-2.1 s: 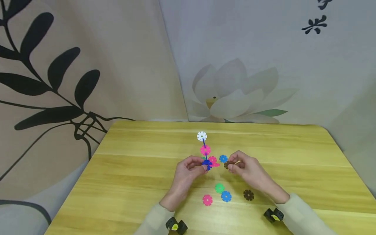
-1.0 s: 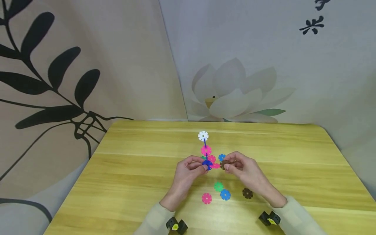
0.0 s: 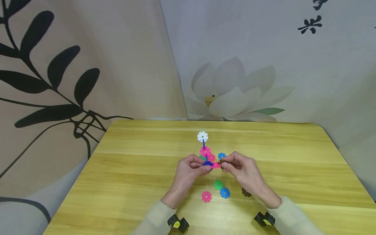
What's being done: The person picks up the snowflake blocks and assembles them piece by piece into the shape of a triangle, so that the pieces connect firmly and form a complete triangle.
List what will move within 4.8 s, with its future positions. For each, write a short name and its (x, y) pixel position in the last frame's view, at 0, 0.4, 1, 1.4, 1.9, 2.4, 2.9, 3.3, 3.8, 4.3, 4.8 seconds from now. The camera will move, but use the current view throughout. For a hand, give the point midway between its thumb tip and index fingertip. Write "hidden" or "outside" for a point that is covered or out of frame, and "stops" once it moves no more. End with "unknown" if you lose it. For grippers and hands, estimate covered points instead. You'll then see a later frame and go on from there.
brown snowflake block: (246, 192) (246, 192) (246, 192) (246, 192) (247, 190) (245, 185) (241, 172) (235, 165) (230, 161) (228, 161) (226, 160)
right hand: (218, 164) (217, 162) (230, 171) (237, 181) (241, 190) (242, 185) (238, 172) (232, 167) (226, 162) (225, 162) (222, 163)

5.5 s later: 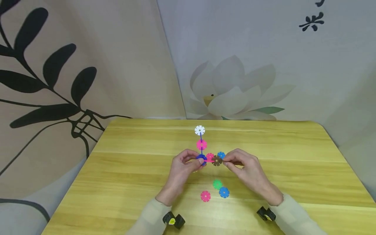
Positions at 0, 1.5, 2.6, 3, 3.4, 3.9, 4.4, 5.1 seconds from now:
multicolored snowflake block assembly: (201, 154) (198, 160) (191, 161) stops
brown snowflake block: (216, 161) (214, 164) (206, 164) stops
brown snowflake block: (224, 161) (221, 164) (214, 163) stops
light blue snowflake block: (221, 155) (221, 155) (221, 155) (220, 156) (223, 156) (226, 158) (228, 160) (224, 164)
left hand: (198, 158) (208, 158) (201, 162) stops
right hand: (220, 163) (218, 167) (215, 155) (215, 156) (218, 158) (222, 160) (223, 159) (220, 163)

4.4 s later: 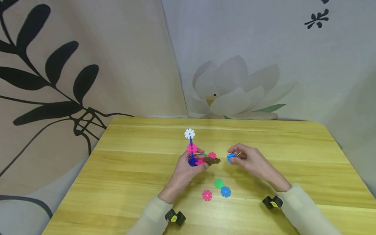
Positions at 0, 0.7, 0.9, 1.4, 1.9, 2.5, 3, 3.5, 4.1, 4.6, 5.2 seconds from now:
brown snowflake block: (208, 161) (210, 162) (209, 162) (208, 163) (209, 162) (211, 162) (210, 160) (208, 160) (200, 157) stops
brown snowflake block: (216, 161) (218, 162) (218, 162) (216, 163) (217, 164) (219, 165) (218, 163) (217, 163) (209, 159) stops
light blue snowflake block: (231, 158) (227, 162) (227, 163) (224, 162) (224, 165) (225, 166) (225, 164) (224, 163) (215, 159) stops
right hand: (226, 157) (222, 162) (221, 162) (219, 162) (219, 165) (219, 165) (223, 165) (222, 162) (220, 178) (217, 194) (222, 187)

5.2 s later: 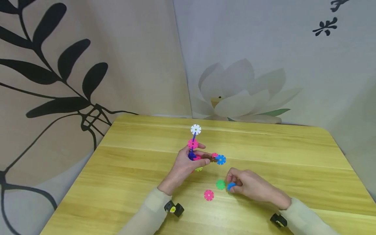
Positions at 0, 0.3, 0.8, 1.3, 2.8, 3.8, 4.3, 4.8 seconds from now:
brown snowflake block: (206, 157) (207, 158) (208, 158) (209, 158) (210, 158) (213, 161) stops
light blue snowflake block: (231, 187) (235, 174) (236, 164) (236, 161) (233, 162) (233, 162) (233, 162) hidden
left hand: (204, 154) (205, 154) (206, 155) (206, 156) (207, 155) (198, 145) (195, 146) (195, 146)
right hand: (225, 187) (229, 175) (231, 166) (231, 163) (227, 163) (226, 158) (229, 155) (223, 158)

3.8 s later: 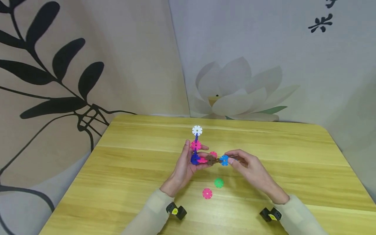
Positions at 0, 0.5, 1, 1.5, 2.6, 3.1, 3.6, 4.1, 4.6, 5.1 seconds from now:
multicolored snowflake block assembly: (196, 158) (193, 158) (194, 158) (195, 161) (189, 170) (185, 171) (181, 174) (183, 174) (190, 174) (193, 175)
brown snowflake block: (210, 160) (208, 160) (208, 160) (209, 162) (202, 171) (197, 172) (194, 175) (197, 175) (203, 176) (207, 177)
brown snowflake block: (217, 160) (215, 161) (215, 160) (216, 162) (209, 171) (204, 171) (201, 175) (203, 175) (209, 177) (213, 179)
light blue snowflake block: (224, 160) (222, 161) (222, 159) (223, 161) (216, 169) (212, 171) (208, 175) (210, 175) (217, 177) (220, 180)
light blue snowflake block: (230, 161) (230, 161) hidden hidden (225, 169) (219, 170) (215, 175) (218, 175) (224, 178) (227, 182)
pink snowflake block: (213, 154) (213, 154) (213, 154) (213, 154) (213, 154) (213, 154) (213, 154) (213, 156) (220, 158) (224, 156)
left hand: (195, 144) (192, 145) (192, 145) (190, 141) (183, 144) (179, 145) (177, 147) (181, 147) (187, 147) (192, 147)
right hand: (224, 157) (226, 154) (220, 156) (220, 158) (218, 161) (217, 159) (210, 155) (209, 157) (216, 157) (221, 155)

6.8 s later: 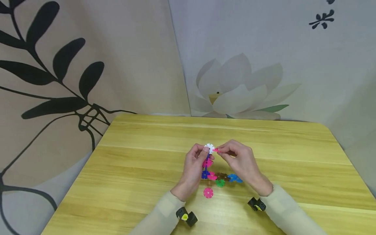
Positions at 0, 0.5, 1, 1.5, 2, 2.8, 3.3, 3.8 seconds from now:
multicolored snowflake block assembly: (206, 174) (205, 173) (202, 170) (203, 170) (202, 168) (198, 178) stops
brown snowflake block: (219, 176) (219, 175) (215, 171) (213, 171) (214, 168) (210, 178) stops
brown snowflake block: (226, 177) (225, 176) (221, 172) (218, 172) (220, 169) (217, 178) stops
light blue snowflake block: (232, 178) (232, 177) (226, 171) (224, 171) (225, 168) (223, 178) stops
light blue snowflake block: (239, 180) (238, 178) (232, 172) (229, 172) (231, 168) (230, 179) (230, 179) hidden
pink snowflake block: (216, 150) (216, 150) (214, 150) (212, 152) (209, 150) (194, 143) (204, 154) (208, 161)
left hand: (205, 149) (204, 148) (202, 147) (206, 151) (206, 150) (192, 142) (201, 153) (207, 160)
right hand: (215, 154) (213, 152) (214, 146) (212, 149) (213, 148) (219, 162) (210, 154) (203, 159)

